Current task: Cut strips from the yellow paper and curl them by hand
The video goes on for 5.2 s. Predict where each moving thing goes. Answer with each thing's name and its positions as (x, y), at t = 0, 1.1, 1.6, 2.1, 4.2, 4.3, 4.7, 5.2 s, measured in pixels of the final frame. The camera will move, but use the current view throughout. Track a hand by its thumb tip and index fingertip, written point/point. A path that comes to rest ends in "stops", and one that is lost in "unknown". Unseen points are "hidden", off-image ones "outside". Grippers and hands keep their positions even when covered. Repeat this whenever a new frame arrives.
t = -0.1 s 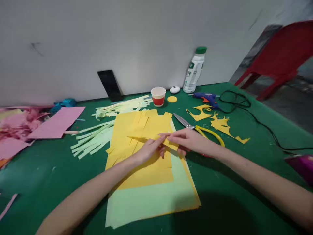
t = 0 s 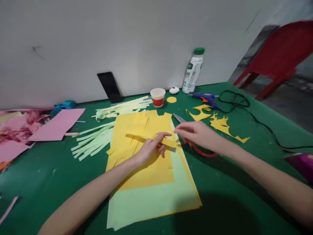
scissors with red and yellow handles: (202, 151) (219, 120) (205, 136) (191, 154) hidden (190, 141) (196, 132) (197, 133)
wide yellow paper strip: (152, 139) (145, 125) (124, 112) (127, 118) (127, 110) (123, 108) (135, 114) (149, 126)
left hand: (164, 134)/(171, 137) (158, 131)/(158, 126) (134, 111)/(137, 110) (140, 121)/(145, 119) (139, 112)/(138, 111) (136, 110)/(135, 108) (146, 121)/(147, 116) (163, 131)/(165, 134)
right hand: (176, 132)/(176, 136) (205, 121)/(198, 116) unknown

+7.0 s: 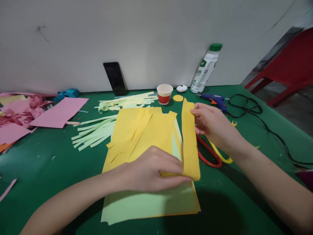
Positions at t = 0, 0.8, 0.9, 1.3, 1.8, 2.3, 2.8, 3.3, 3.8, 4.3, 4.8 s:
wide yellow paper strip: (191, 153) (168, 165) (166, 165) (167, 162) (170, 157) (170, 156) (170, 156) (168, 152) (168, 149) (167, 145) (167, 145)
left hand: (193, 181)/(176, 196) (165, 142)/(156, 151) (164, 142)/(155, 151) (163, 142)/(153, 152) (164, 140)/(156, 151) (165, 143)/(155, 154) (165, 143)/(154, 153) (165, 143)/(155, 153) (165, 143)/(156, 153) (165, 141)/(156, 151) (165, 143)/(158, 153)
right hand: (188, 112)/(196, 116) (165, 136)/(173, 141) (165, 136)/(172, 142) (165, 138)/(173, 144) (166, 138)/(174, 144) (167, 137)/(176, 144) (166, 137)/(175, 145) (168, 136)/(176, 144) (168, 137)/(172, 144) (169, 135)/(173, 142) (169, 138)/(174, 144)

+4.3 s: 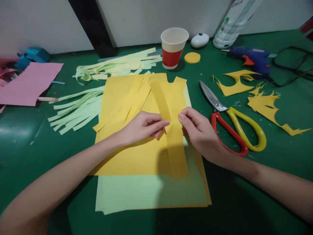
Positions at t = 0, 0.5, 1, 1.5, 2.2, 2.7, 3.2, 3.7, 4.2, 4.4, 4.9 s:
wide yellow paper strip: (174, 129) (174, 129) (175, 128) (175, 127) (173, 128) (174, 120) (172, 119) (171, 115) (170, 109) (170, 110) (170, 107)
left hand: (171, 123)/(158, 137) (171, 127)/(160, 140) (171, 124)/(160, 137) (171, 121)/(161, 137) (170, 125)/(158, 140) (169, 121)/(159, 138) (170, 123)/(158, 139) (170, 125)/(158, 138) (168, 117)/(156, 132) (170, 124)/(158, 137) (168, 119)/(157, 134)
right hand: (178, 115)/(183, 126) (176, 118)/(184, 127) (178, 117)/(183, 126) (180, 115)/(184, 125) (175, 120)/(186, 131) (178, 116)/(186, 128) (176, 117)/(183, 130) (176, 118)/(182, 129) (174, 118)/(180, 129) stops

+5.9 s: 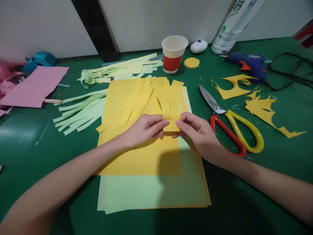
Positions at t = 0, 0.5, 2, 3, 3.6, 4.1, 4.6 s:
wide yellow paper strip: (170, 107) (170, 106) (167, 109) (167, 110) (153, 121) (131, 119) (133, 114)
bunch of thin yellow paper strips: (132, 106) (132, 106) (132, 106) (132, 106) (132, 106) (132, 106) (121, 120)
left hand: (170, 122)/(159, 136) (170, 121)/(159, 134) (172, 126)/(161, 139) (171, 138)/(160, 142) (159, 114)/(144, 117) (136, 111)/(132, 106) (128, 113)/(127, 115)
right hand: (173, 122)/(179, 130) (174, 118)/(179, 128) (174, 121)/(179, 132) (167, 132)/(176, 140) (141, 151)/(152, 154) (116, 149)/(131, 151) (139, 84)/(138, 85)

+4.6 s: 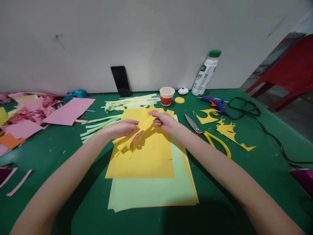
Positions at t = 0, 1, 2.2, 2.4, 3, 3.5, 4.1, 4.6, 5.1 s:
wide yellow paper strip: (166, 139) (167, 134) (161, 143) (159, 142) (157, 153) (158, 153) (159, 157) (160, 162) (160, 167)
left hand: (141, 129)/(140, 131) (159, 152)/(150, 162) (168, 115)/(187, 133) (176, 123)/(191, 138) (183, 136)/(187, 143) (175, 134)/(177, 137) (177, 135)/(177, 138) (177, 138)/(177, 143) (177, 140)/(177, 146)
right hand: (147, 113)/(146, 113) (169, 114)/(169, 111) (179, 123)/(178, 122) (176, 126)/(177, 126) (182, 127)/(181, 125) (175, 131)/(173, 128) (180, 135)/(184, 132) (182, 132)/(190, 139) (178, 139)/(181, 141)

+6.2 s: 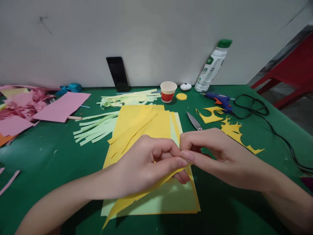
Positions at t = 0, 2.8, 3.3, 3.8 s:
wide yellow paper strip: (149, 189) (163, 171) (173, 154) hidden
left hand: (189, 161)/(185, 176) (183, 167)/(165, 176) (176, 160)/(153, 161) (161, 142)/(145, 146)
right hand: (176, 152)/(195, 167) (184, 160)/(192, 174) (195, 155)/(201, 162) unknown

